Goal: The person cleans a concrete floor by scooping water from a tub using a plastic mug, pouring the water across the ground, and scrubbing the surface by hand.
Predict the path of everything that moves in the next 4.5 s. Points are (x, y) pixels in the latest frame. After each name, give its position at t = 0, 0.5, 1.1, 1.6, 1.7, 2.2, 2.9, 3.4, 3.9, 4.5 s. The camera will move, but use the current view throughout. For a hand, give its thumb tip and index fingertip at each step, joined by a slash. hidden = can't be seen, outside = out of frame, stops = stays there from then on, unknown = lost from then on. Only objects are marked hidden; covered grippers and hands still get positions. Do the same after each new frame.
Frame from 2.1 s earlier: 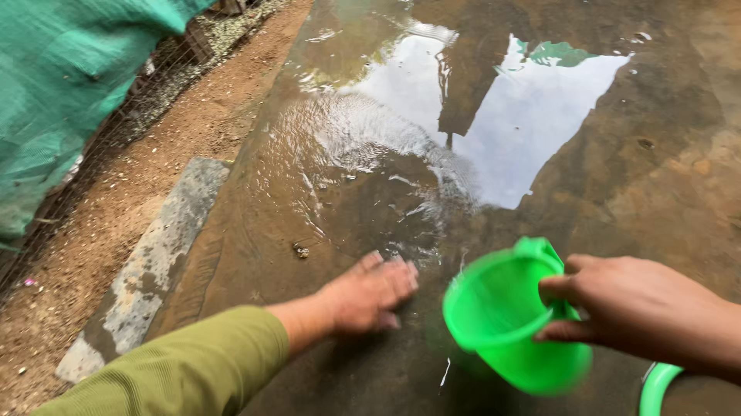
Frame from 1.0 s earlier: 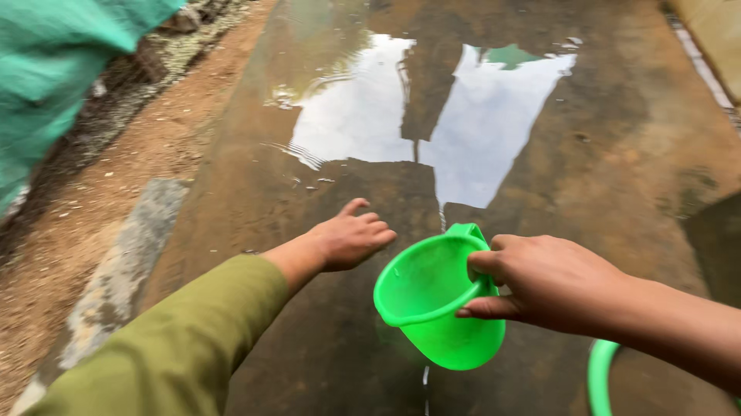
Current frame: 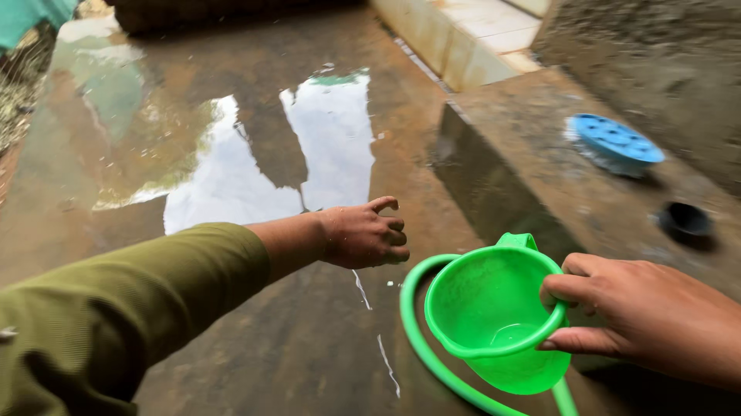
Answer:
green plastic mug: (498, 315) outside outside hidden hidden outside outside hidden outside outside
left hand: (377, 253)/(386, 251) (647, 307)/(647, 300) outside outside outside outside outside outside outside outside
right hand: (552, 345)/(552, 303) outside outside unknown

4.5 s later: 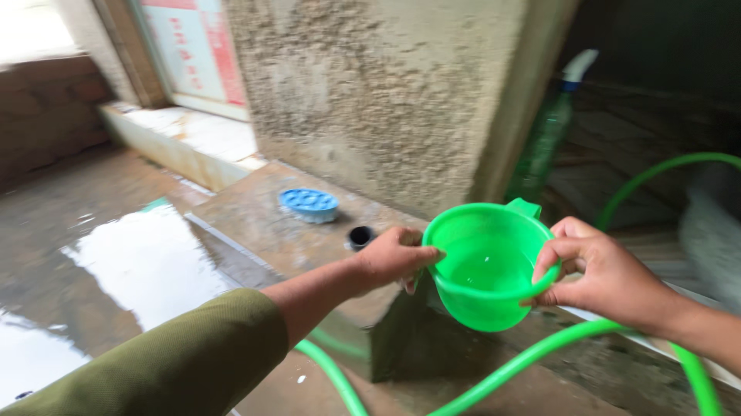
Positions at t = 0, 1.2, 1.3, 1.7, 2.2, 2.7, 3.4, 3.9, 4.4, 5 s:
green plastic mug: (489, 263) (96, 355) (60, 367) outside outside outside outside outside outside outside
left hand: (442, 248)/(435, 257) (13, 378)/(40, 378) outside/(7, 399) outside outside outside outside outside outside outside
right hand: (530, 297)/(543, 283) (153, 384)/(164, 351) (117, 395)/(129, 362) outside/(57, 395) outside outside outside outside outside outside

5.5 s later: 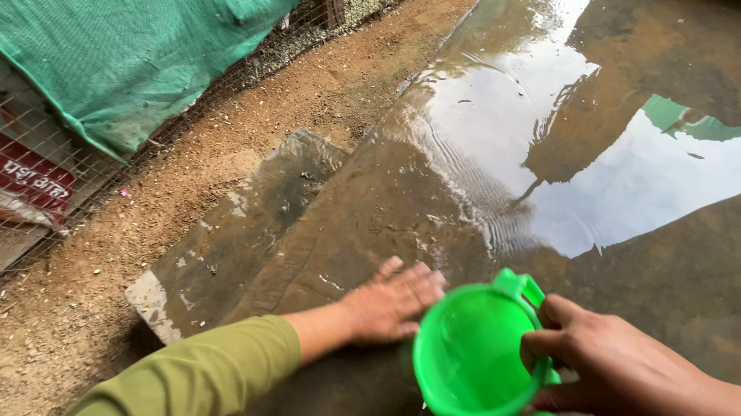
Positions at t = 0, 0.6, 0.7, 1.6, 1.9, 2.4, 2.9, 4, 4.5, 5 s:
green plastic mug: (482, 350) (558, 259) (584, 245) (652, 207) (667, 246) (571, 184) (599, 169) outside outside outside
left hand: (418, 330)/(440, 290) (455, 199)/(449, 166) (467, 208)/(464, 175) (546, 205)/(557, 171) (538, 185)/(552, 151) (492, 197)/(512, 168) (472, 105)/(466, 75) (551, 75)/(544, 47) (681, 100)/(690, 130) outside
right hand: (536, 398)/(530, 363) (596, 301)/(606, 275) (629, 297)/(636, 268) (692, 237)/(693, 219) (729, 294)/(731, 275) (584, 185)/(597, 177) (653, 203)/(655, 181) outside outside outside

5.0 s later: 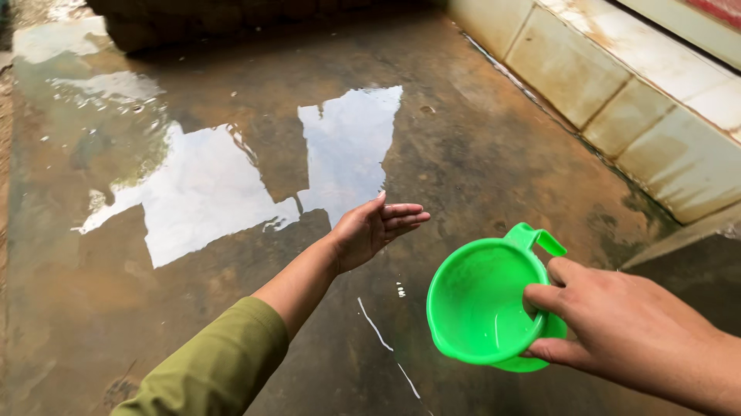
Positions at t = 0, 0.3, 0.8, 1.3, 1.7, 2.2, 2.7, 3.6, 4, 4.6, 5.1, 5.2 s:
green plastic mug: (493, 303) (515, 358) outside outside outside outside hidden outside hidden hidden outside outside
left hand: (381, 192)/(418, 207) (413, 222)/(441, 244) (603, 281)/(614, 312) outside outside outside unknown
right hand: (541, 355)/(543, 310) (563, 414)/(567, 372) outside outside outside outside unknown

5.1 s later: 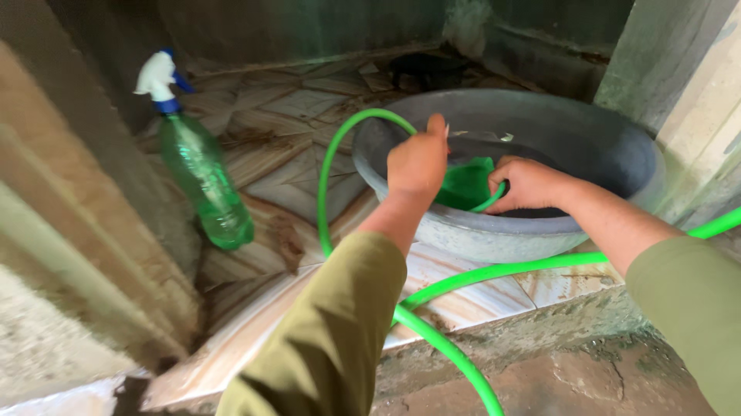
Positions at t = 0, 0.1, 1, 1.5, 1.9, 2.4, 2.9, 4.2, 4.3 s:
green plastic mug: (468, 185) (465, 185) (447, 200) (140, 368) outside outside hidden outside outside
left hand: (444, 134)/(433, 135) (428, 153)/(420, 155) (343, 122)/(341, 203) (80, 344)/(73, 367) outside outside unknown
right hand: (490, 215)/(495, 198) (486, 215)/(499, 196) (488, 222)/(538, 171) outside/(191, 342) outside outside unknown

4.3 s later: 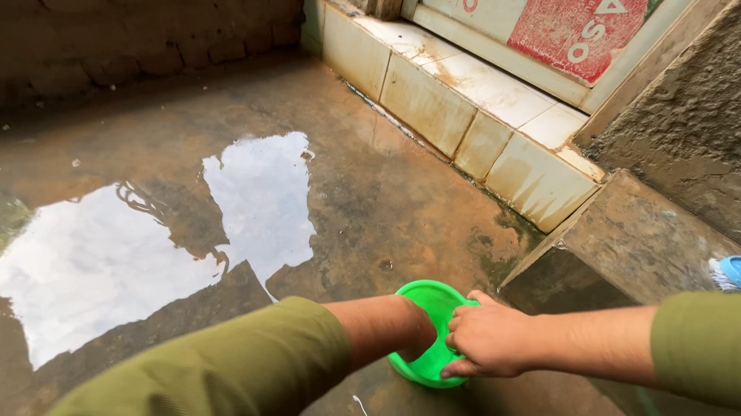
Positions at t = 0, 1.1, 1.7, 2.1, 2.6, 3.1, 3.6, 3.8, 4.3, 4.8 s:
green plastic mug: (433, 333) (426, 273) (406, 280) (387, 216) (359, 212) (338, 237) (291, 242) (353, 284) (204, 350) (306, 364)
left hand: (406, 352)/(408, 351) (340, 263)/(366, 249) (353, 290)/(362, 267) (285, 286)/(294, 263) (274, 269)/(276, 246) (232, 311)/(235, 287) (202, 350)/(201, 318) (199, 382)/(194, 347) outside/(148, 412) outside
right hand: (452, 380)/(471, 354) (432, 271)/(411, 258) (421, 276)/(409, 263) (379, 210)/(371, 204) (371, 209)/(367, 201) (328, 241)/(321, 232) (301, 243)/(294, 231) (342, 275)/(331, 271) (213, 344)/(200, 353) (298, 357)/(289, 350)

